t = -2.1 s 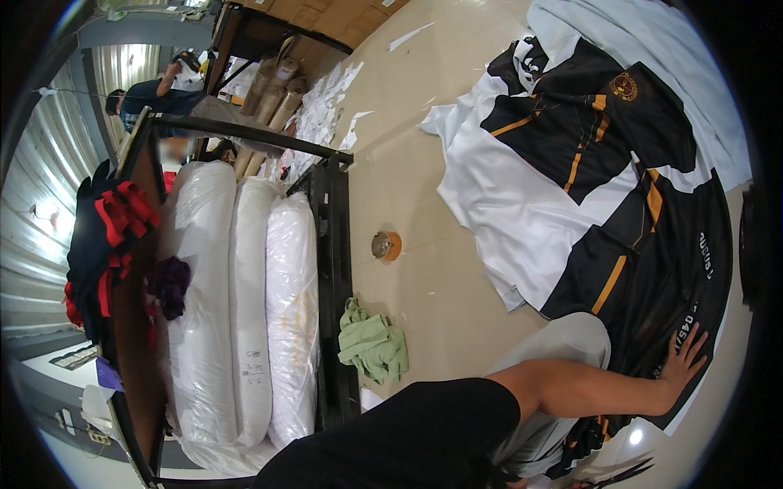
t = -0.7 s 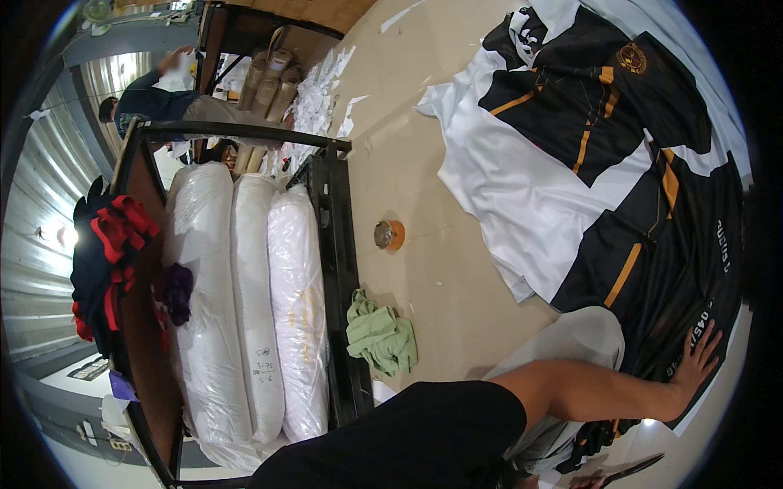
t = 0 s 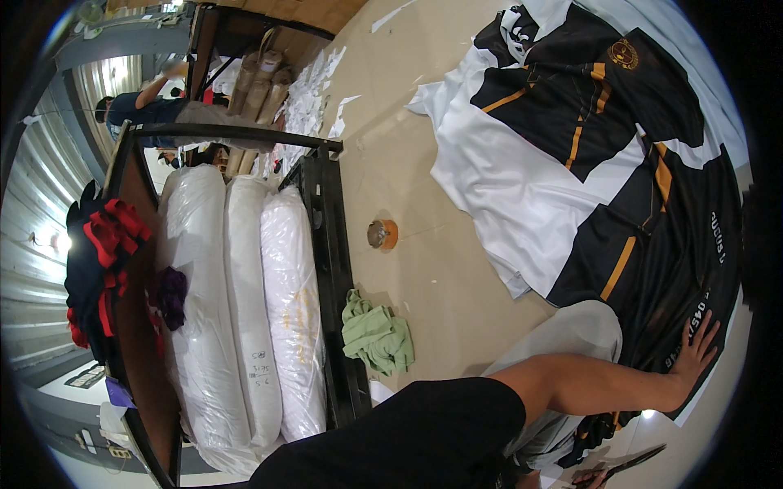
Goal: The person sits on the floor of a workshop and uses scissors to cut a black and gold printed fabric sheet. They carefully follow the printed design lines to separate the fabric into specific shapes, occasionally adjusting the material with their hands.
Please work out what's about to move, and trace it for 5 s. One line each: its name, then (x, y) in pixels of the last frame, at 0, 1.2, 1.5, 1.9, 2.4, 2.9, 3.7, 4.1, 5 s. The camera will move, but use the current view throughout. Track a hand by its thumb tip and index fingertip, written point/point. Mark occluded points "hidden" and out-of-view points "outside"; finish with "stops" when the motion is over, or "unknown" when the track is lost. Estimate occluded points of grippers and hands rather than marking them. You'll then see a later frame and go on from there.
black scissors: (619, 468) (620, 466) (619, 466) (618, 468) (600, 474) (611, 450) (617, 445) (632, 438) (645, 427)
right hand: (605, 470)/(597, 466) (604, 469)/(597, 466) (606, 469)/(593, 473) (602, 469)/(595, 468) (584, 477)/(579, 473) (595, 456)/(587, 460) (605, 446)/(594, 456) (619, 439)/(608, 450) (632, 427)/(620, 440)

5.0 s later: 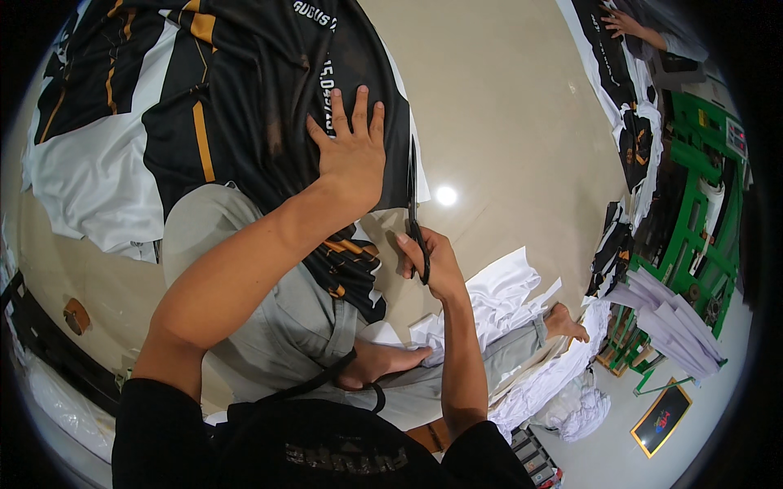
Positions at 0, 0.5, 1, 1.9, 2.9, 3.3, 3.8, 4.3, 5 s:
black scissors: (414, 220) (414, 204) (415, 195) (468, 246) (496, 341) (480, 306) (490, 291) (489, 293) (374, 292)
black and gold printed fabric sheet: (210, 95) (210, 95) (210, 95) (210, 85) (463, 168) (430, 54) (333, 16) (346, 24) (350, 41)
right hand: (397, 234)/(403, 251) (396, 219)/(404, 239) (398, 209)/(404, 230) (453, 257)/(444, 273) (490, 336)/(474, 339) (468, 311)/(459, 323) (468, 297)/(480, 306) (470, 296)/(478, 301) (368, 304)/(356, 310)

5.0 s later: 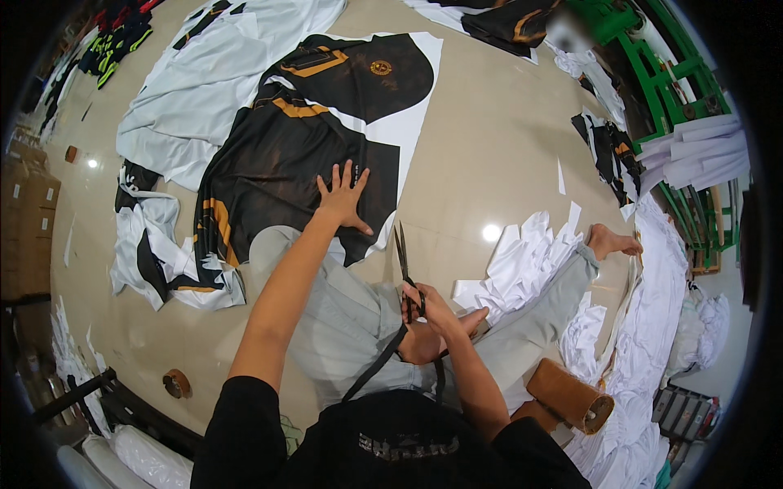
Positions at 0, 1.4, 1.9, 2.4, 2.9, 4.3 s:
black scissors: (407, 276) (423, 245) (420, 244) (412, 243) (406, 235) (406, 206)
right hand: (405, 283)/(404, 299) (417, 253)/(428, 265) (415, 253)/(422, 267) (405, 250)/(408, 266) (396, 237)/(401, 258) (397, 200)/(398, 221)

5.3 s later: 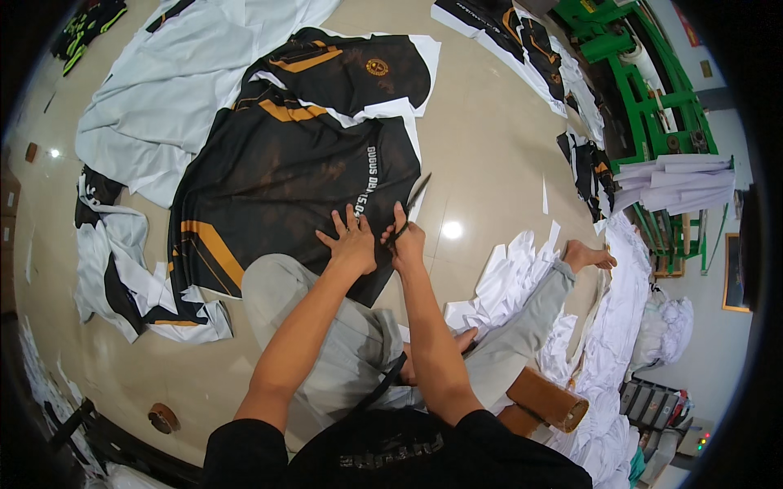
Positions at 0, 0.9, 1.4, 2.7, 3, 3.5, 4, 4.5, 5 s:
black scissors: (407, 213) (548, 255) (515, 178) (389, 304) (388, 276) (382, 269) (380, 268) (389, 254) (393, 248)
black and gold printed fabric sheet: (297, 153) (443, 172) (420, 156) (320, 126) (310, 135) stops
left hand: (366, 267)/(356, 217) (499, 250)/(506, 236) (356, 101)/(334, 72) (339, 259)/(344, 190) (343, 252)/(358, 184) unknown
right hand: (398, 204)/(394, 226) (535, 257)/(532, 265) (499, 182)/(518, 186) (388, 307)/(384, 328) (381, 283)/(376, 299) (373, 272)/(372, 291) (371, 269)/(367, 286) (379, 253)/(375, 270) (383, 246)/(382, 264)

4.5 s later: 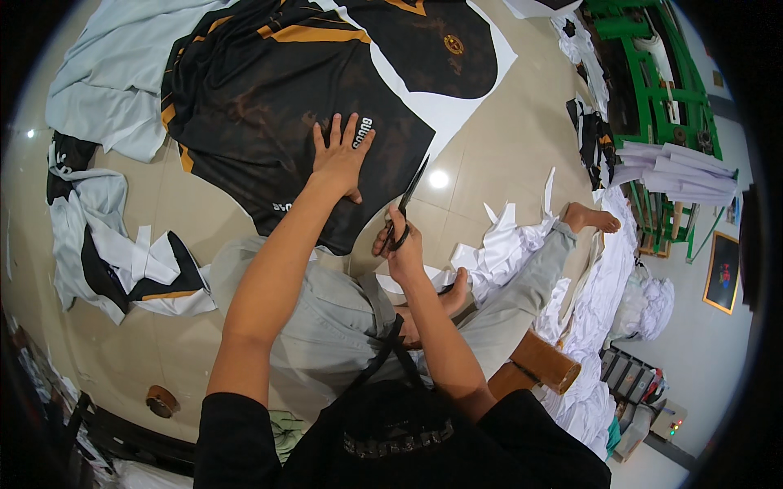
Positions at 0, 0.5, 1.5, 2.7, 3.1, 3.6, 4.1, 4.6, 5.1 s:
black scissors: (404, 205) (409, 199) (416, 179) (437, 190) (445, 85) (517, 185) (501, 151) (485, 166) (440, 257)
black and gold printed fabric sheet: (318, 73) (318, 73) (318, 73) (318, 73) (329, 109) (366, 135) (367, 91) (376, 92) (375, 98)
right hand: (395, 204)/(387, 222) (399, 196)/(395, 216) (408, 177)/(403, 201) (430, 200)/(431, 219) (436, 103)/(457, 91) (503, 196)/(524, 189) (484, 168)/(504, 163) (479, 180)/(501, 169) (435, 272)/(443, 271)

